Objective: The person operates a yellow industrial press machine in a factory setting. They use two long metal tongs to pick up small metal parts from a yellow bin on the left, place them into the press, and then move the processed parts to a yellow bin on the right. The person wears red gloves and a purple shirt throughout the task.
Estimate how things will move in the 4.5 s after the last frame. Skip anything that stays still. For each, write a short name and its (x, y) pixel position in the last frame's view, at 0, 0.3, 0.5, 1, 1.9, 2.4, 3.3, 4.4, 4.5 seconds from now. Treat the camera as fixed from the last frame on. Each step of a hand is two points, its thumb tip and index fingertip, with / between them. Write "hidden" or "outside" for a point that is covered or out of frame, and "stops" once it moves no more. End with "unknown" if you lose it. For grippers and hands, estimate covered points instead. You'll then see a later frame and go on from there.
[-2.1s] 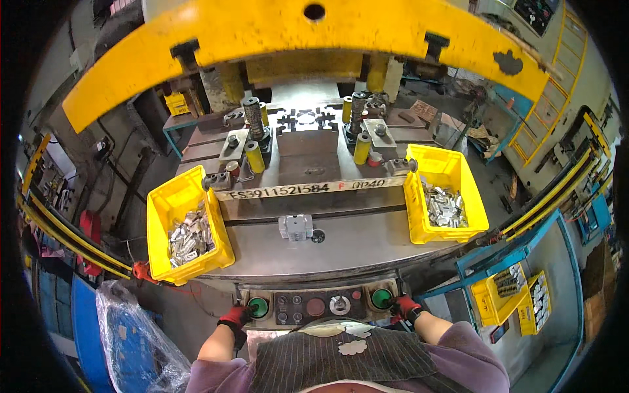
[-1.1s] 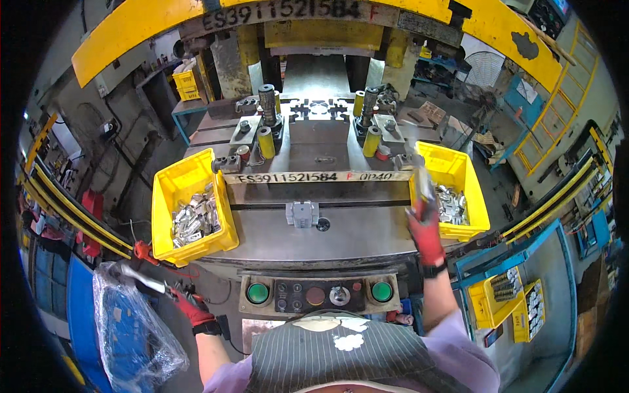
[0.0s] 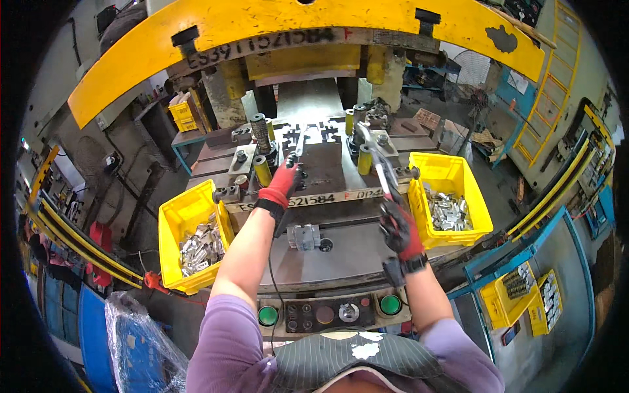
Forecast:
long metal tongs: (299, 147) (296, 133) (287, 159) (194, 259) (231, 259) (231, 268) (176, 307) (250, 301) (250, 301)
long metal tongs: (381, 169) (471, 218) (463, 235) (451, 232) (343, 164) (334, 138) (427, 220) (409, 295) (410, 295)
small stamped metal part: (309, 132) (310, 107) (305, 119) (180, 219) hidden hidden hidden hidden hidden
left hand: (295, 164)/(296, 159) (290, 151)/(296, 149) (285, 192)/(287, 184) (207, 283)/(211, 280) (245, 287)/(246, 284) (244, 295)/(246, 295) (193, 315)/(199, 312) (263, 314)/(264, 317) (264, 312)/(265, 316)
right hand: (388, 207)/(387, 194) (457, 256)/(463, 241) (451, 267)/(460, 258) (438, 267)/(443, 261) (358, 198)/(363, 180) (348, 157)/(352, 152) (409, 256)/(419, 242) (401, 317)/(395, 308) (401, 315)/(397, 308)

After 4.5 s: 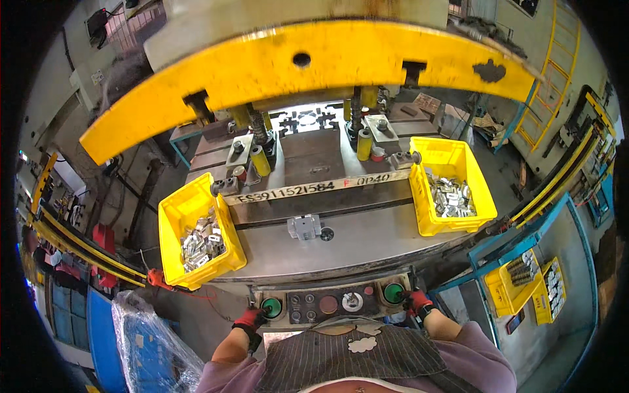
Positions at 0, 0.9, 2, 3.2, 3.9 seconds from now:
long metal tongs: (252, 297) (170, 300) (295, 138) (200, 268) (236, 253)
long metal tongs: (412, 280) (386, 169) (425, 221) (339, 232) (328, 125)
small stamped metal part: hidden hidden hidden (313, 207) (304, 118)
left hand: (266, 307)/(267, 310) (192, 308)/(194, 305) (293, 151)/(294, 151) (217, 292)/(219, 289) (247, 284)/(250, 284)
right hand: (404, 301)/(399, 294) (390, 214)/(397, 198) (431, 257)/(430, 248) (364, 269)/(365, 250) (339, 143)/(342, 136)

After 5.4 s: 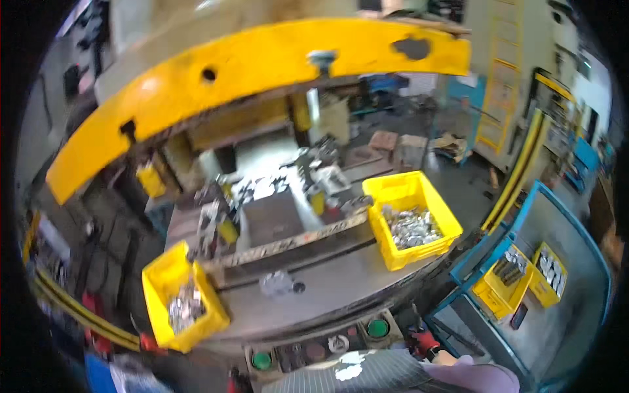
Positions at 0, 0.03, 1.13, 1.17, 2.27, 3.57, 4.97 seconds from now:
long metal tongs: hidden hidden (243, 358) (242, 359) (208, 313) (209, 290) (216, 320)
long metal tongs: (416, 317) (414, 319) (397, 311) (397, 311) (278, 190) (432, 251) (275, 191)
small stamped metal part: (263, 186) (263, 186) (263, 186) (263, 186) (263, 186) (203, 250) hidden
left hand: (249, 353)/(250, 353) (249, 356)/(250, 357) (262, 363)/(260, 366) (262, 362)/(260, 365) (226, 338)/(221, 328) (221, 318)/(219, 310) (235, 351)/(226, 338)
right hand: (408, 333)/(410, 330) (406, 334)/(408, 331) (390, 329)/(389, 328) (389, 327)/(389, 328) (286, 208)/(289, 199) (424, 280)/(430, 271) (289, 207)/(293, 198)

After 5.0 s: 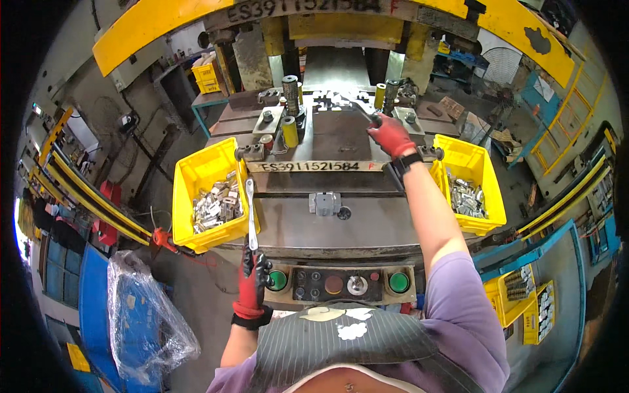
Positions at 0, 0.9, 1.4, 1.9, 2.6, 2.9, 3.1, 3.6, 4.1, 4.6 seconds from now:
long metal tongs: (252, 224) (212, 224) (238, 287) (257, 269) (255, 269) (246, 276) (197, 282) (235, 213) (325, 114) (325, 109)
long metal tongs: (360, 110) (361, 113) (436, 284) (417, 277) (417, 274) (437, 286) (492, 228) (362, 113) (405, 177) (483, 216)
small stamped metal part: (336, 98) (341, 100) (341, 100) (341, 100) (341, 100) (341, 100) (341, 100) (341, 100) (334, 99) (332, 85)
left hand: (261, 263)/(255, 246) (230, 249)/(232, 240) (236, 286)/(242, 287) (269, 282)/(266, 283) (270, 280)/(268, 281) (247, 284)/(251, 283) (210, 285)/(214, 280) (250, 243)/(248, 232) (326, 128)/(326, 123) (312, 125)/(316, 126)
right hand: (369, 130)/(374, 124) (376, 127)/(368, 130) (421, 299)/(425, 294) (403, 294)/(403, 288) (406, 285)/(406, 285) (439, 287)/(437, 286) (463, 243)/(465, 238) (367, 133)/(373, 124) (409, 222)/(414, 211) (466, 258)/(476, 249)

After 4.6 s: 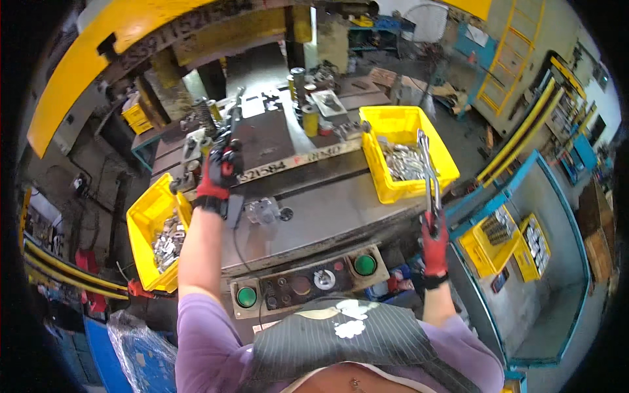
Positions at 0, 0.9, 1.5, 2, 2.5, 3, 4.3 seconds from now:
long metal tongs: (232, 120) (162, 268) (187, 253) (183, 253) (189, 223) (195, 227) (197, 252)
long metal tongs: (430, 177) (307, 203) (292, 216) (272, 152) (273, 231) (264, 232) (274, 114)
small stamped metal part: hidden (277, 182) (251, 194) (241, 128) (228, 231) (228, 209) (253, 102)
left hand: (224, 140)/(228, 139) (181, 291)/(186, 292) (205, 282)/(208, 282) (207, 277)/(206, 268) (213, 240)/(215, 236) (219, 253)/(213, 241) (216, 282)/(215, 271)
right hand: (424, 224)/(433, 212) (333, 242)/(334, 223) (315, 247)/(314, 223) (301, 189)/(298, 162) (318, 260)/(308, 250) (307, 265)/(301, 239) (287, 137)/(282, 132)

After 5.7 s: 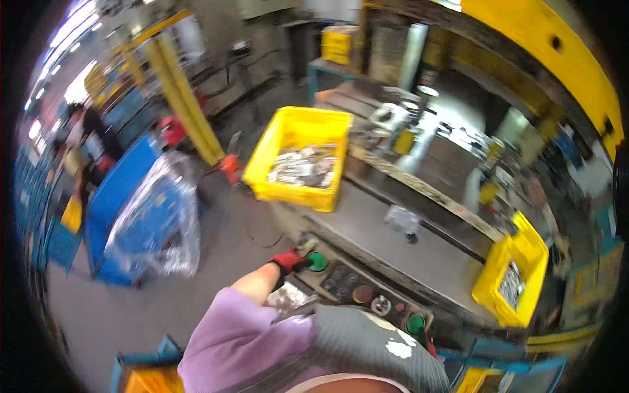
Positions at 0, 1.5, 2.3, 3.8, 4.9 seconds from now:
long metal tongs: hidden (268, 245) (265, 236) (406, 179) (457, 129)
long metal tongs: hidden (490, 342) (463, 225) (482, 162) (512, 315)
small stamped metal part: (459, 137) (459, 137) (459, 137) (459, 137) (461, 108)
left hand: (313, 259)/(308, 255) (284, 268)/(285, 262) (272, 271)/(270, 265) (385, 220)/(387, 211) (441, 138)/(447, 141)
right hand: (426, 323)/(423, 320) (445, 311)/(446, 308) (439, 265)/(451, 259) (477, 187)/(486, 178) (484, 341)/(491, 336)

